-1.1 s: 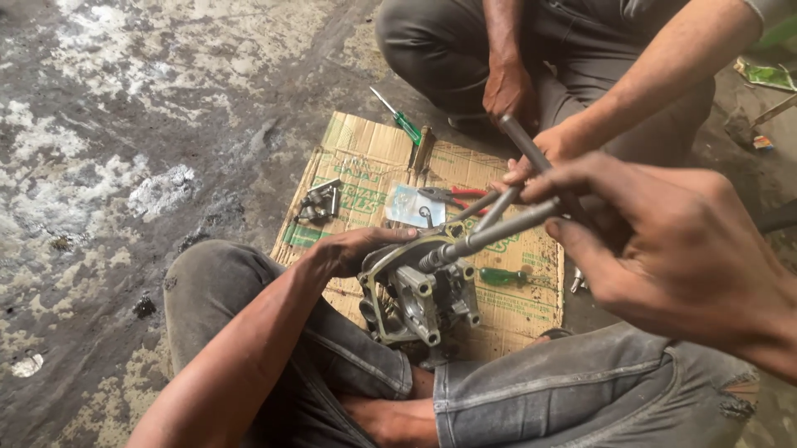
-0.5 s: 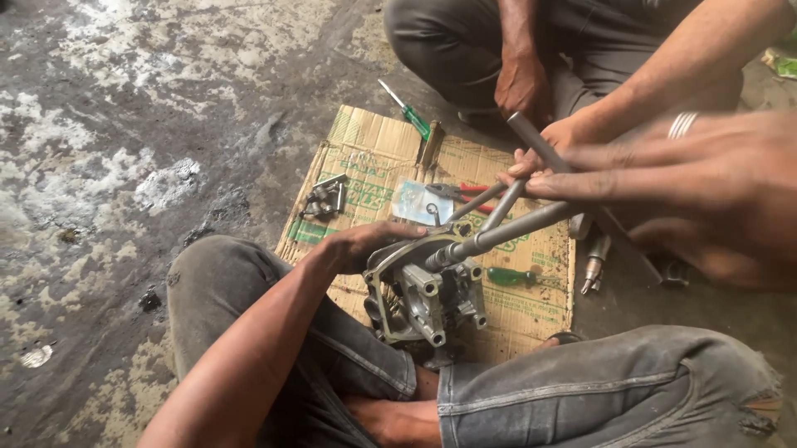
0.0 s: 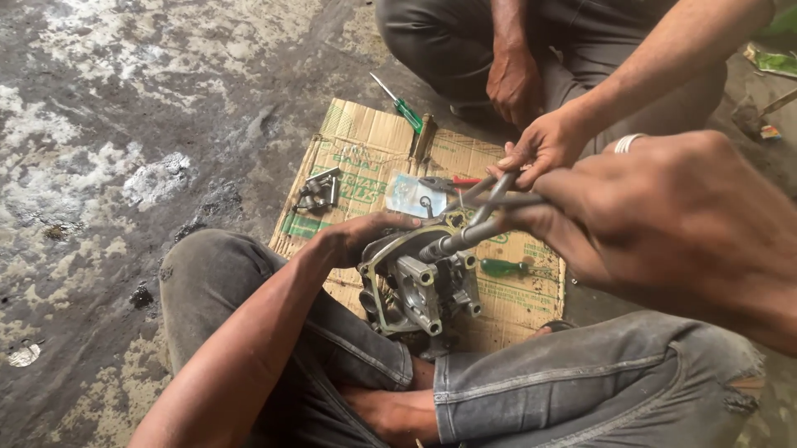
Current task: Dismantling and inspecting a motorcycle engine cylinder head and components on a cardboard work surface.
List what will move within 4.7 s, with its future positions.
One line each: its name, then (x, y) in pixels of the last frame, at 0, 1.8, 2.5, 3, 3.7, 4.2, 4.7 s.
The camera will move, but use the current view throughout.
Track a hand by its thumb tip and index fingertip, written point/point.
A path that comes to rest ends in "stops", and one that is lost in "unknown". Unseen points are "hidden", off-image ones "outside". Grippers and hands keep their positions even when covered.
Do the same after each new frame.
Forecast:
T-handle valve spring compressor: (498, 217) (500, 218) (500, 205) (514, 208) (505, 204) (514, 210) (503, 204)
right hand: (527, 240)/(534, 193) (533, 173)/(544, 201) (536, 184)/(601, 182) (611, 167)/(549, 141) (585, 180)/(536, 145) (588, 190)/(523, 139) (551, 187)/(581, 206)

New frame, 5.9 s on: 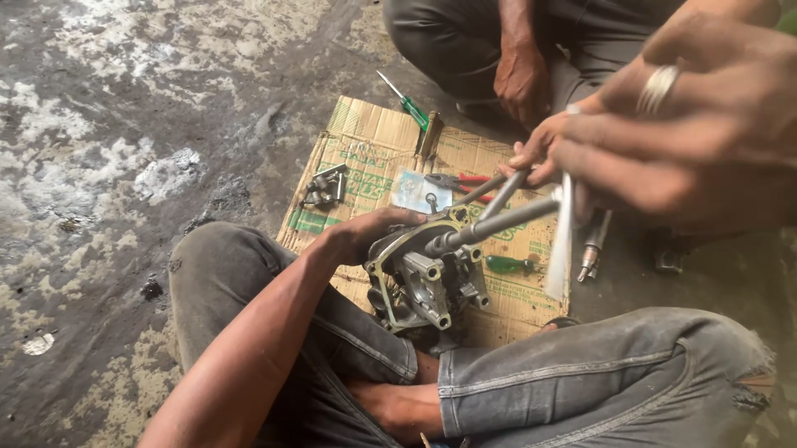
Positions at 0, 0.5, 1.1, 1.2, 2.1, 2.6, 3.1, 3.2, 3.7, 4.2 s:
T-handle valve spring compressor: (521, 214) (499, 210) (512, 202) (505, 206) (510, 208) (498, 203) (498, 201) (507, 207) (515, 212) (515, 213)
left hand: (420, 215)/(428, 236) (420, 214)/(427, 240) (422, 214)/(428, 238) (424, 211)/(427, 238) (423, 214)/(431, 236) (417, 211)/(416, 227) (430, 233)/(444, 222) (437, 245)/(454, 224) (432, 243)/(462, 219) (528, 169)/(542, 169)
right hand: (614, 167)/(580, 163) (538, 199)/(582, 194) (611, 146)/(585, 162) (607, 162)/(600, 166) (585, 172)/(557, 143) (537, 199)/(541, 175) (525, 171)/(580, 213) (539, 184)/(583, 218) (609, 201)/(572, 203) (579, 223)/(542, 166)

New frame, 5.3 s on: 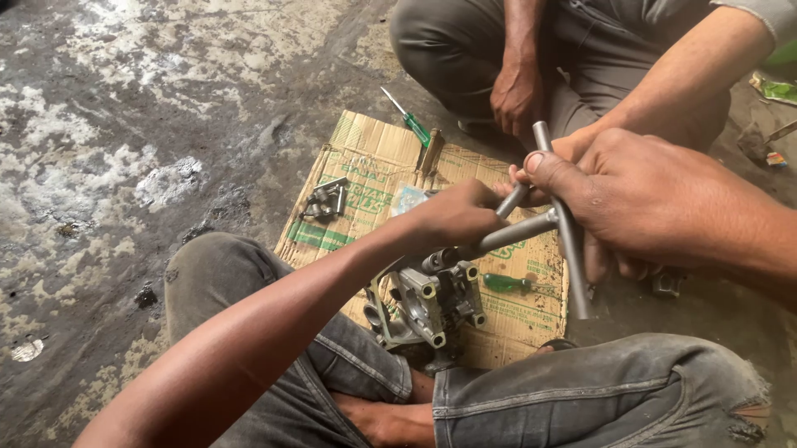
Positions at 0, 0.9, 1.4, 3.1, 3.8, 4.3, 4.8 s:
T-handle valve spring compressor: (523, 229) (548, 184) (527, 187) (495, 277) (502, 253) (500, 253) (494, 247)
left hand: (504, 228)/(499, 235) (552, 239)/(533, 200) (478, 249)/(468, 243) unknown
right hand: (537, 164)/(598, 257) (537, 212)/(532, 262) (461, 212)/(459, 210) (516, 195)/(513, 208) (504, 158)/(499, 162) (455, 202)/(450, 192) (441, 209)/(443, 212)

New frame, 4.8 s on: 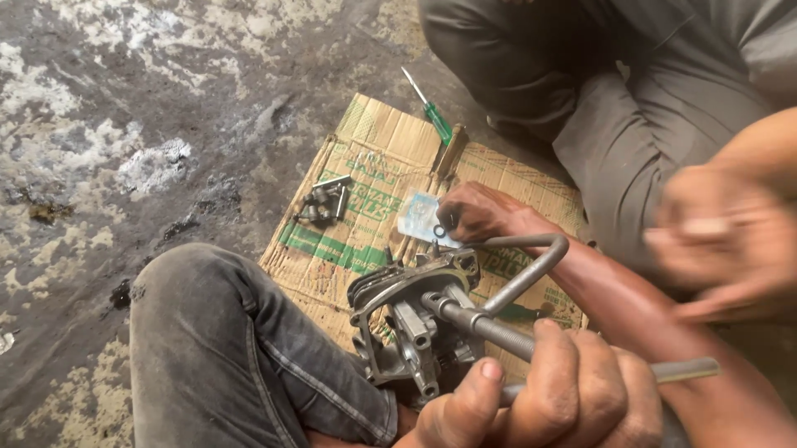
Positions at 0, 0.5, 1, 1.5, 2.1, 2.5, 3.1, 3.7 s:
T-handle valve spring compressor: (508, 324) (515, 322) (525, 275) (577, 433) (501, 394) (537, 330) (530, 333) (530, 333)
metal engine cylinder head: (412, 321) (412, 321) (412, 321) (412, 321) (412, 321) (414, 320) (425, 320) (436, 325)
left hand: (583, 345)/(605, 364) (581, 356)/(597, 362) (553, 397)/(594, 357) (590, 443)/(563, 390) (622, 392)/(603, 371) (427, 288)/(429, 273) (434, 335)/(427, 332) (414, 288)/(419, 282)
right hand: (454, 228)/(456, 232) (452, 226)/(463, 228) (516, 239)/(523, 227) (526, 333)/(534, 305) (539, 256)/(545, 241) (481, 335)/(473, 308) (440, 343)/(439, 329) (547, 333)/(536, 324)

